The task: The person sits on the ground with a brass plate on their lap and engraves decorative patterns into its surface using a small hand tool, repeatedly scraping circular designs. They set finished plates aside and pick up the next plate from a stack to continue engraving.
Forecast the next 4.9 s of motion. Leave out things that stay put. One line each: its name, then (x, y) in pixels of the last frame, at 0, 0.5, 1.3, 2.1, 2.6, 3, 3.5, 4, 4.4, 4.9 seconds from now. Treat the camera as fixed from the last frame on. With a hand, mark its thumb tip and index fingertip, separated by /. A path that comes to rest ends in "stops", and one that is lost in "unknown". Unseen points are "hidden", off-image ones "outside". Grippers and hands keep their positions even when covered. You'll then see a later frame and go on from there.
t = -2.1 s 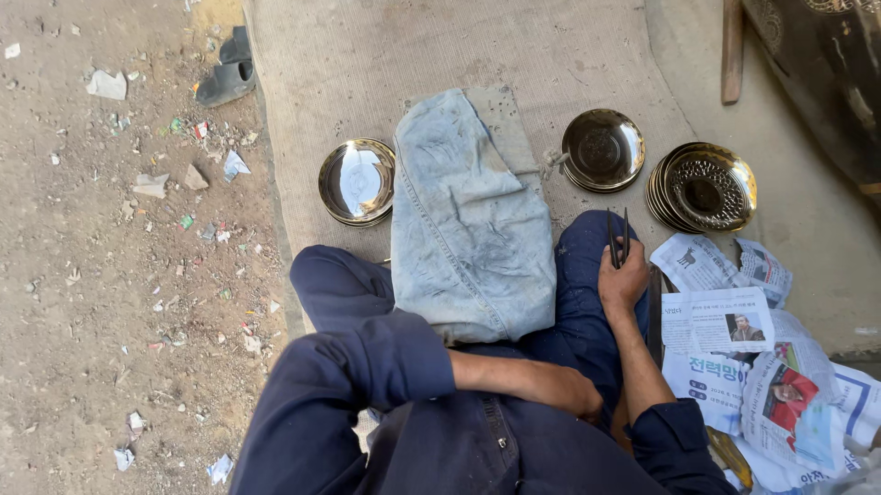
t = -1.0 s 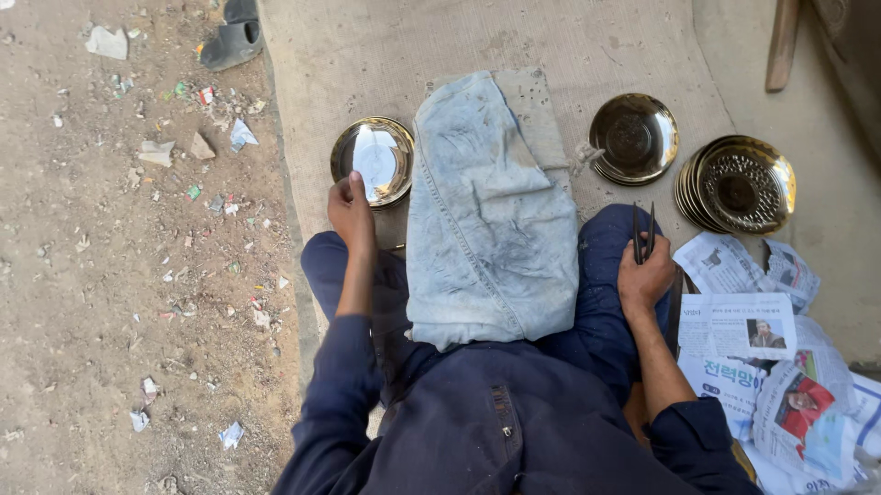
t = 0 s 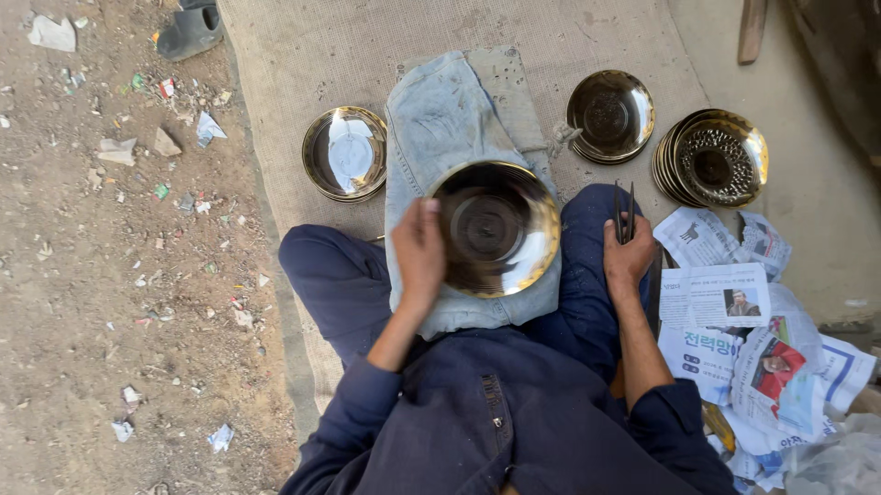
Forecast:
metal divider compass tool: (624, 214) (576, 243) (532, 241) (529, 227) (521, 230) (523, 237) (523, 238) (523, 239) (544, 261) (590, 226)
shiny brass plate: (493, 228) (510, 233) (513, 233) (509, 235) (503, 239) (506, 245) (504, 247) (506, 248) (504, 249) (522, 242)
left hand: (431, 198)/(433, 215) (511, 249)/(454, 184) (513, 246)/(458, 181) (465, 206)/(449, 223) (481, 186)/(461, 193) (459, 260)/(446, 275) (454, 263)/(446, 281) (464, 211)/(447, 227) (459, 281)/(441, 304) (449, 281)/(445, 284)
right hand: (607, 217)/(623, 213) (571, 264)/(586, 221) (538, 266)/(534, 224) (537, 252)/(536, 214) (529, 250)/(528, 216) (532, 258)/(529, 224) (532, 258)/(529, 222) (527, 261)/(529, 227) (537, 280)/(556, 240) (575, 224)/(578, 225)

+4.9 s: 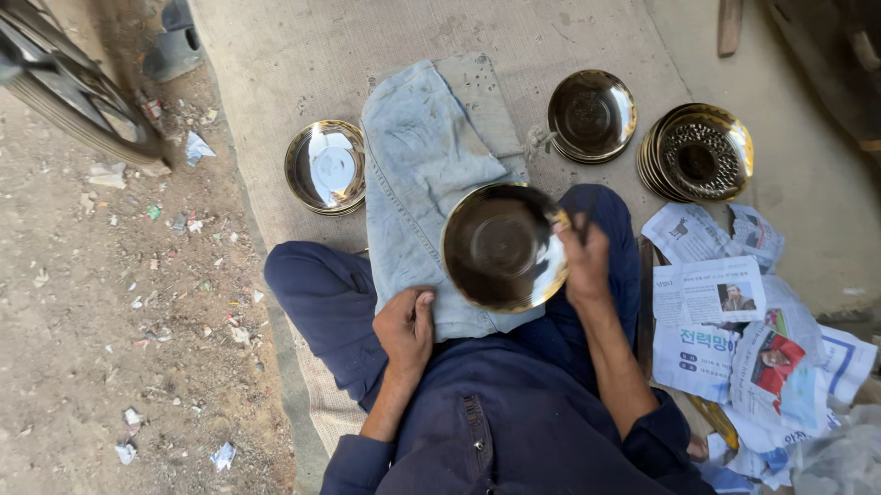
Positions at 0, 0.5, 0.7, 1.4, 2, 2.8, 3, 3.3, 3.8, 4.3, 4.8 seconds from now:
metal divider compass tool: (575, 227) (647, 153) (642, 175) (610, 220) (611, 220) (592, 236) (529, 256) (510, 248) (502, 240) (503, 229) (500, 237)
shiny brass plate: (507, 247) (606, 133) (589, 119) stops
shiny brass plate: (326, 165) (326, 165) (326, 165) (316, 179) (359, 241) (489, 239) (495, 239) (496, 238) (494, 238) (490, 241) (488, 247)
left hand: (432, 290)/(430, 294) (433, 283)/(427, 287) (352, 238)/(363, 255) (284, 193)/(282, 196) (348, 248)/(351, 220) (465, 231)/(424, 199) (495, 258)/(430, 199) (496, 254)/(433, 196) (490, 247)/(438, 196) (455, 198)/(438, 215) (465, 198)/(448, 201)
right hand: (560, 226)/(563, 227) (626, 145)/(644, 139) (619, 169)/(624, 168) (596, 223)/(609, 220) (599, 224)/(609, 222) (567, 256)/(600, 218) (533, 279)/(537, 235) (517, 272)/(515, 233) (516, 269)/(509, 226) (512, 249)/(504, 213) (509, 257)/(514, 232)

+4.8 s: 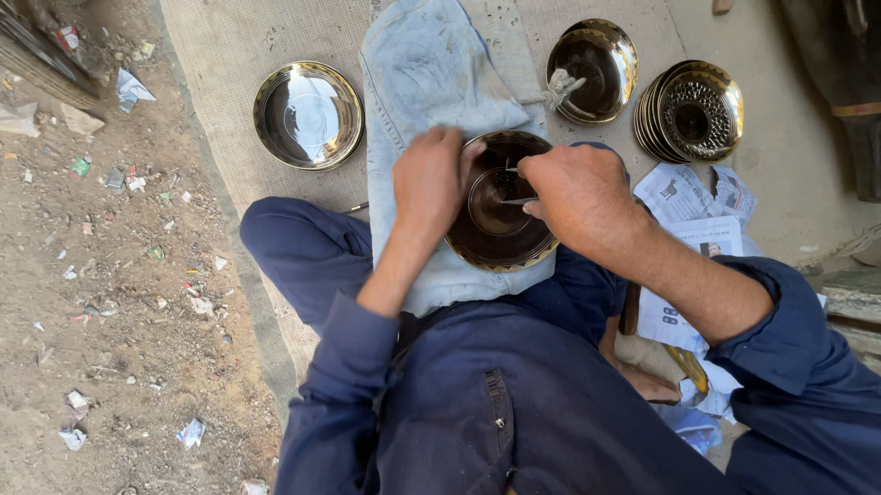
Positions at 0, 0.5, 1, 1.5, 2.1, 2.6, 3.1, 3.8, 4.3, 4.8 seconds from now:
metal divider compass tool: (518, 190) (519, 194) (519, 199) (519, 198) (520, 197) (573, 198) (601, 159) (643, 162) (593, 189) (600, 175)
shiny brass plate: (502, 201) (501, 205) (499, 209) (501, 208) (500, 208) (501, 208) (530, 192) (594, 68) stops
shiny brass plate: (308, 114) (308, 114) (308, 114) (308, 114) (308, 114) (308, 114) (308, 114) (308, 114) (300, 117) (394, 184)
left hand: (479, 146)/(459, 150) (453, 204)/(434, 216) (448, 233)/(437, 257) (445, 194)/(432, 214) (446, 187)/(432, 207) (447, 248)/(429, 266) (437, 252)/(428, 267) (378, 215)/(379, 240) (260, 135)/(264, 152) (306, 186)/(311, 176)
right hand: (527, 212)/(533, 185) (528, 216)/(529, 184) (524, 220)/(524, 186) (526, 219)/(527, 183) (523, 219)/(527, 183) (539, 215)/(560, 183) (580, 166)/(582, 184) (624, 160)/(618, 161) (589, 189)/(598, 187) (581, 180)/(593, 177)

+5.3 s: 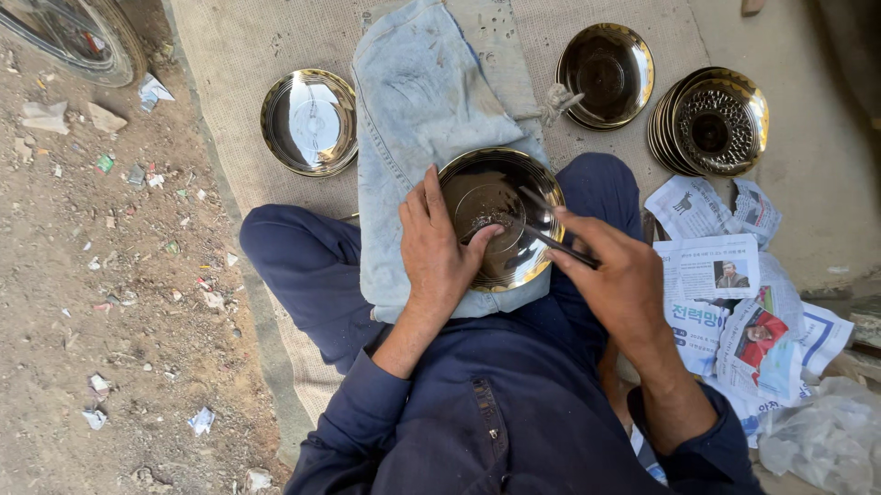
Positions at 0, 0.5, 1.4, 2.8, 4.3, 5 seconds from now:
metal divider compass tool: (556, 234) (520, 228) (525, 233) (504, 206) (508, 221) (507, 221)
left hand: (497, 232)/(428, 167) (494, 234)/(432, 167) (496, 236)/(433, 170) (473, 173)/(451, 171) stops
right hand: (551, 257)/(563, 209) (525, 255)/(523, 208) (532, 258)/(534, 215) (522, 230)/(506, 191) (515, 244)/(526, 216) (513, 247)/(524, 212)

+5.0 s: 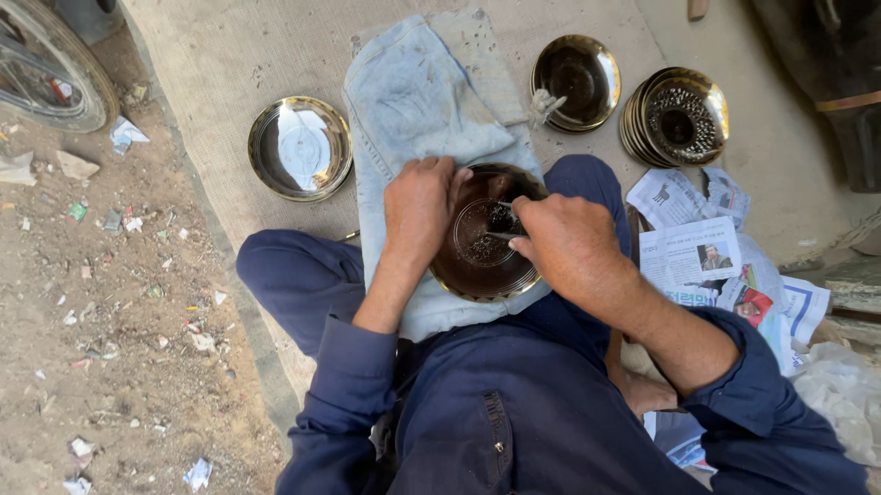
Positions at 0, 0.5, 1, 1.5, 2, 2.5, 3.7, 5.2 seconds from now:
metal divider compass tool: (507, 223) (526, 248) (630, 187) (619, 125) (622, 185) (626, 180) (529, 213) (521, 203)
shiny brass plate: (489, 231) (491, 234) (579, 176) (581, 82) stops
shiny brass plate: (300, 147) (300, 147) (300, 147) (295, 142) (237, 144) (498, 207) (513, 208) (501, 212)
left hand: (465, 176)/(442, 184) (440, 263)/(429, 288) (500, 237)/(502, 209) (290, 171)/(243, 183) (206, 149)/(196, 141) (430, 184)/(429, 175) (511, 224)/(452, 159) (486, 151)/(465, 156)
right hand: (515, 247)/(522, 212) (518, 268)/(539, 226) (609, 191)/(597, 187) (592, 111)/(595, 114) (598, 189)/(587, 186) (583, 196)/(609, 162) (544, 246)/(539, 201) (530, 227)/(542, 201)

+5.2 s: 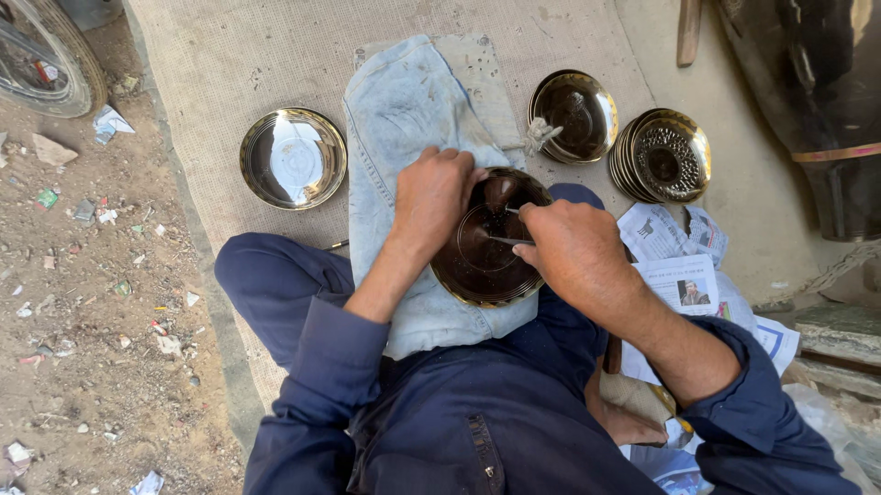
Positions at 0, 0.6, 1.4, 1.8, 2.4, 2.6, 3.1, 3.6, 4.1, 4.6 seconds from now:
metal divider compass tool: (512, 228) (506, 233) (508, 240) (507, 263) (553, 245) (590, 223) (625, 166) (593, 231) (574, 223) (572, 224)
shiny brass plate: (491, 237) (488, 238) (492, 248) (487, 256) (486, 254) (512, 238) (576, 140) (576, 116) stops
shiny brass plate: (293, 158) (293, 158) (293, 158) (293, 158) (293, 158) (293, 158) (293, 158) (289, 157) (210, 157) (319, 218)
left hand: (480, 175)/(460, 177) (471, 182)/(448, 181) (457, 199)/(436, 211) (431, 276)/(423, 305) (439, 279)/(420, 301) (438, 284)/(424, 295) (438, 284)/(426, 293) (276, 174)/(239, 192) (175, 172)/(165, 168) (294, 217)/(297, 197)
right hand: (519, 253)/(532, 228) (507, 257)/(522, 231) (512, 263)/(526, 234) (503, 282)/(529, 253) (534, 244)/(539, 243) (568, 222)/(561, 230) (601, 154)/(604, 156) (574, 228)/(570, 227) (566, 225)/(565, 223) (559, 227)/(564, 222)

